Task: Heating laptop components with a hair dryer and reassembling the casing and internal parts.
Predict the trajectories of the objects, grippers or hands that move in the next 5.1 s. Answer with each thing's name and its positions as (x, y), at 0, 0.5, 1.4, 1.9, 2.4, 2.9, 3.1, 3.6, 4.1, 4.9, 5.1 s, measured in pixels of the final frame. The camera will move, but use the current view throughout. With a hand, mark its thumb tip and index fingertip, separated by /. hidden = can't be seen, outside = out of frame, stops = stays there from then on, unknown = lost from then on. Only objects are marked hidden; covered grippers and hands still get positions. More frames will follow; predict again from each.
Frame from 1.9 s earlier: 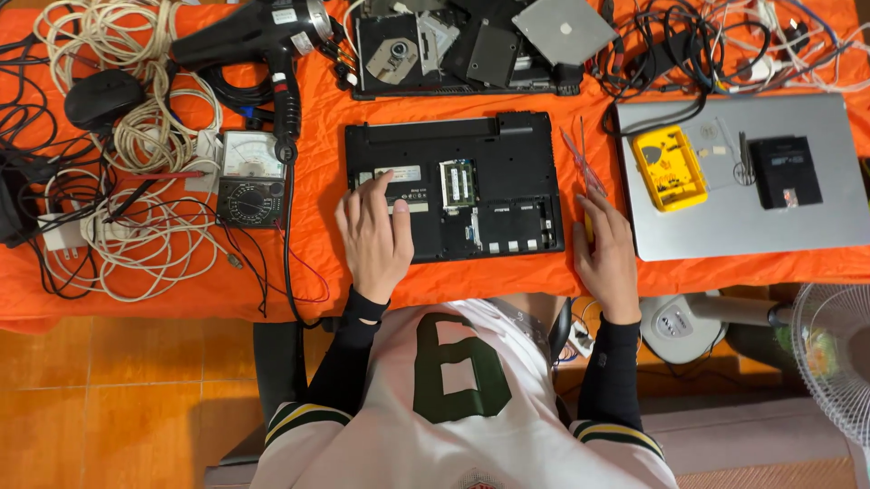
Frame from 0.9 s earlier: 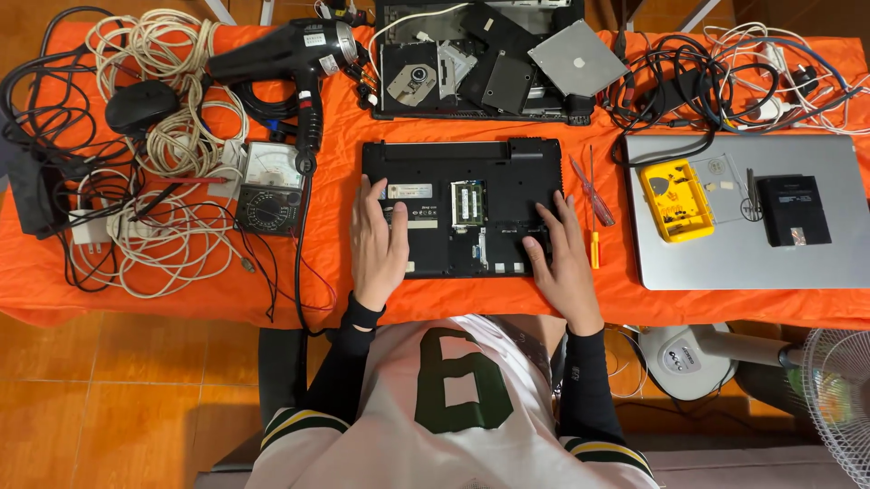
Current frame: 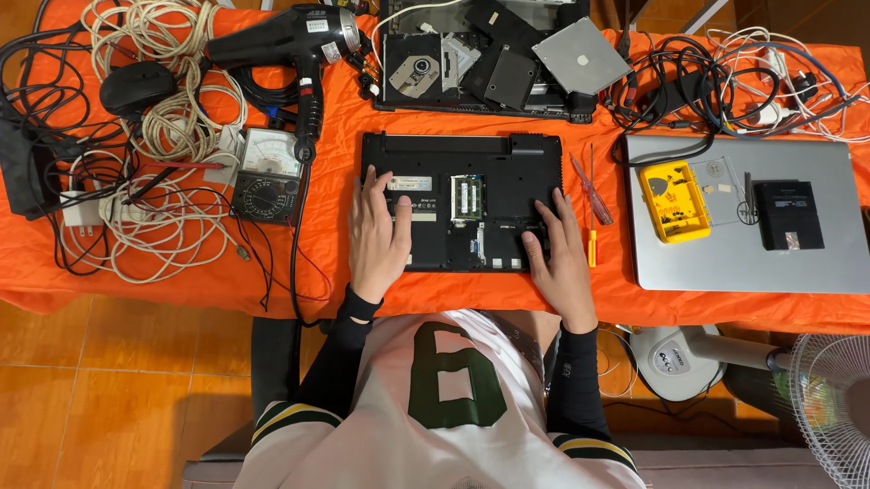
black metal drive caddy: (511, 79) (511, 79) (511, 79) (518, 70) (501, 51) (474, 63) (472, 81) (466, 103) stops
left hand: (403, 201)/(388, 174) (402, 202)/(371, 169) (523, 105)/(481, 48) (520, 100)/(492, 29) (488, 77)/(438, 24) (468, 119)/(429, 46) (442, 111)/(432, 76) (443, 130)/(443, 113) stops
right hand: (526, 234)/(539, 205) (523, 235)/(545, 200) (519, 230)/(539, 196) (518, 229)/(537, 197) (526, 214)/(551, 173) (490, 102)/(485, 105) (492, 113)/(484, 106) (487, 123)/(482, 110) (487, 128)/(487, 118) stops

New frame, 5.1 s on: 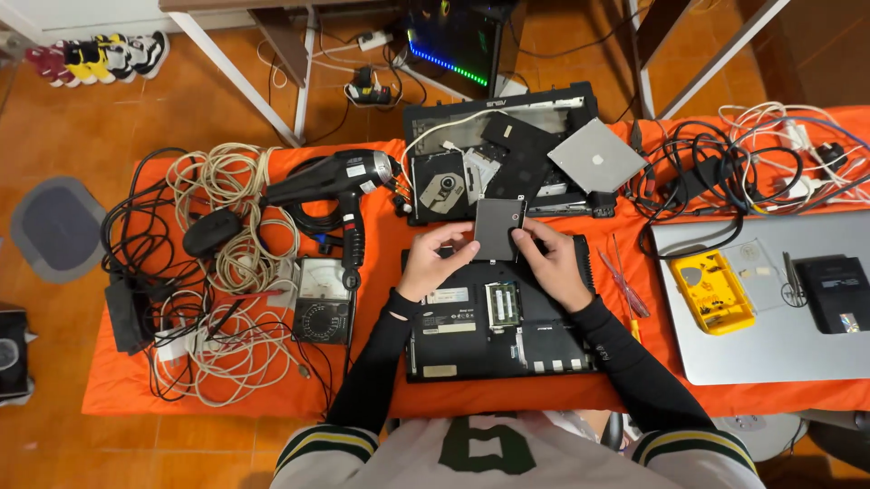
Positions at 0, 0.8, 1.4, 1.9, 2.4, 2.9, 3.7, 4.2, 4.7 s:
black metal drive caddy: (498, 230) (491, 221) (494, 217) (493, 216) (493, 219) (492, 214) (399, 180) (368, 169) (374, 166)
left hand: (476, 247)/(478, 226) (466, 233)/(472, 218) (471, 231)/(477, 217) (470, 228)/(476, 215) (470, 233)/(474, 222) (472, 233)/(477, 214) (385, 198)/(386, 195) (349, 187)/(358, 173) (355, 181)/(365, 170)
right hand: (517, 233)/(516, 222) (515, 224)/(510, 210) (520, 221)/(516, 202) (520, 225)/(515, 202) (518, 224)/(516, 197) (513, 224)/(514, 194) (535, 212)/(525, 193) (515, 213)/(507, 198) (478, 193)/(481, 128)

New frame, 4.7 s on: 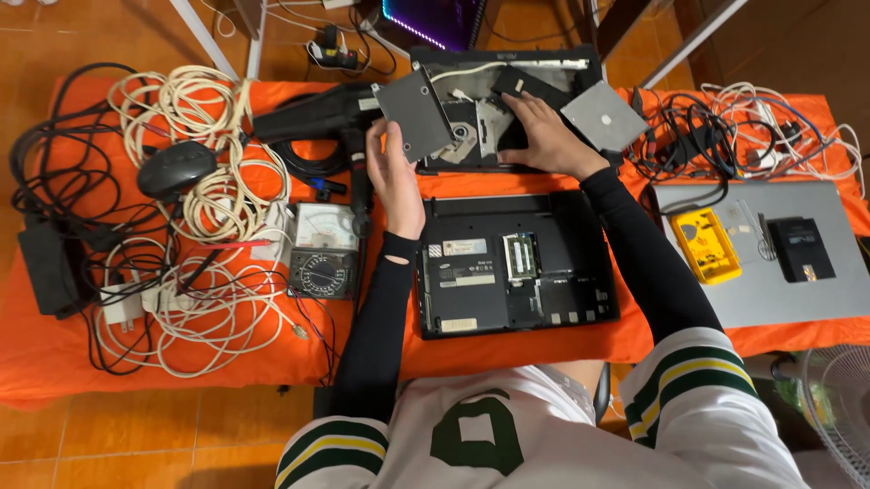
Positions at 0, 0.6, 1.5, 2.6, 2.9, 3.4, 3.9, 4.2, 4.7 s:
black metal drive caddy: (413, 115) (418, 118) (444, 124) (496, 177) (507, 177) (528, 195) (492, 160) stops
white-labelled SSD: (489, 125) (492, 130) (550, 124) (526, 182) (532, 183) (548, 206) (531, 183) stops
left hand: (390, 131)/(397, 120) (394, 131)/(401, 122) (425, 139)/(430, 129) (508, 198)/(496, 167) (518, 198)/(508, 169) (534, 205)/(535, 181) (500, 178)/(489, 159) (502, 179)/(495, 158) (504, 183)/(483, 149)
right hand: (497, 160)/(505, 92) (508, 144)/(468, 92) (548, 163)/(565, 117) (545, 205)/(570, 158) (561, 186)/(550, 182) (571, 175)/(564, 158) (538, 206)/(566, 154) (524, 227)/(552, 157) (538, 224)/(558, 161)

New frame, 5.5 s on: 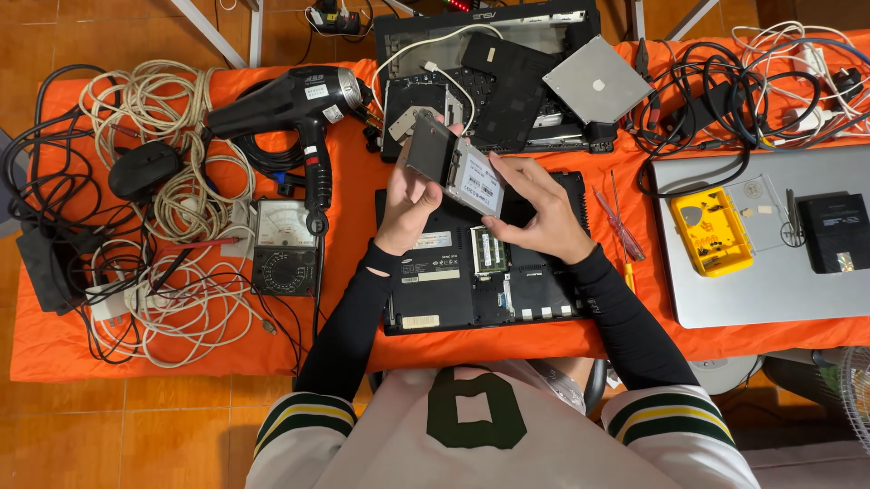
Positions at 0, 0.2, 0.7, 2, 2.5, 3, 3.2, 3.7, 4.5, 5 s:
black metal drive caddy: (434, 151) (435, 155) (436, 154) (471, 195) (479, 202) (482, 205) (483, 206) (480, 211) stops
white-labelled SSD: (476, 179) (475, 183) (476, 179) (480, 200) (484, 204) (485, 206) (485, 207) (482, 212) stops
left hand: (438, 191)/(436, 121) (438, 197)/(439, 120) (442, 201)/(439, 116) (476, 198)/(486, 172) (484, 206)/(488, 176) (491, 210)/(493, 179) (490, 210)/(493, 178) (488, 212)/(491, 178) (489, 212)/(492, 184) (490, 212)/(493, 189)
right hand: (489, 224)/(493, 155) (490, 225)/(490, 159) (488, 224)/(489, 159) (471, 247)/(483, 159) (473, 247)/(489, 151) (474, 250)/(487, 161) stops

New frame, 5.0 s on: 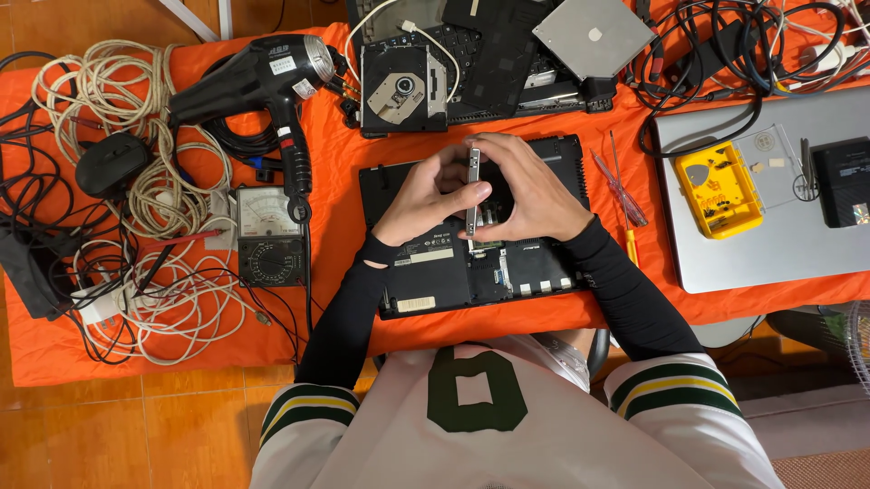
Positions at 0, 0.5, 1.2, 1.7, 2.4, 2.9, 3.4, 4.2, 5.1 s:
black metal drive caddy: (472, 193) (474, 191) (475, 190) (472, 193) (461, 159) (472, 160) (482, 179) (465, 178) (470, 181)
white-labelled SSD: (474, 194) (477, 193) (476, 192) (473, 194) (462, 160) (474, 163) (482, 180) (467, 179) (472, 182)
yellow-handled screwdriver: (627, 223) (627, 223) (627, 223) (627, 223) (633, 218) (637, 214) (739, 234) (851, 283) (797, 255)
left hand: (482, 189)/(485, 163) (482, 190)/(486, 164) (483, 186)/(486, 166) (482, 179)/(482, 160) (468, 155)/(474, 147) (483, 152)/(484, 146) (492, 167)/(494, 149) (477, 170)/(480, 152) (484, 176)/(485, 157)
right hand: (469, 236)/(473, 141) (470, 239)/(474, 144) (467, 241)/(473, 141) (465, 244)/(477, 126) (554, 210)/(569, 124) (628, 244)/(650, 235) (780, 249)/(777, 242) outside (821, 277)/(829, 270)

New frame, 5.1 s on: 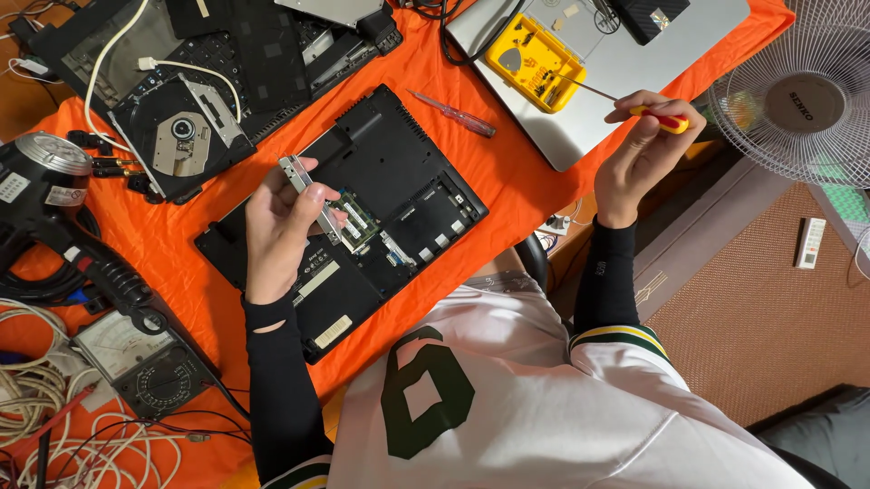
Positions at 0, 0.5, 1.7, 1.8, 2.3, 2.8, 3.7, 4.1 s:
black metal drive caddy: (311, 198) (310, 200) (306, 200) (308, 202) (303, 201) (292, 200) stops
white-labelled SSD: (314, 198) (312, 199) (309, 200) (311, 201) (306, 201) (296, 200) stops
yellow-handled screwdriver: (628, 105) (628, 104) (666, 71) (671, 63) outside outside (323, 6) (223, 3)
left hand: (317, 189)/(315, 164) (315, 189)/(314, 165) (308, 190)/(307, 165) (308, 191)/(307, 165) (297, 195)/(300, 167) (287, 197)/(299, 180) (287, 195)/(299, 175) (286, 194)/(303, 181)
right hand: (650, 119)/(655, 108) (653, 119)/(657, 108) (730, 89)/(720, 79) (739, 80)/(719, 74) outside outside outside outside

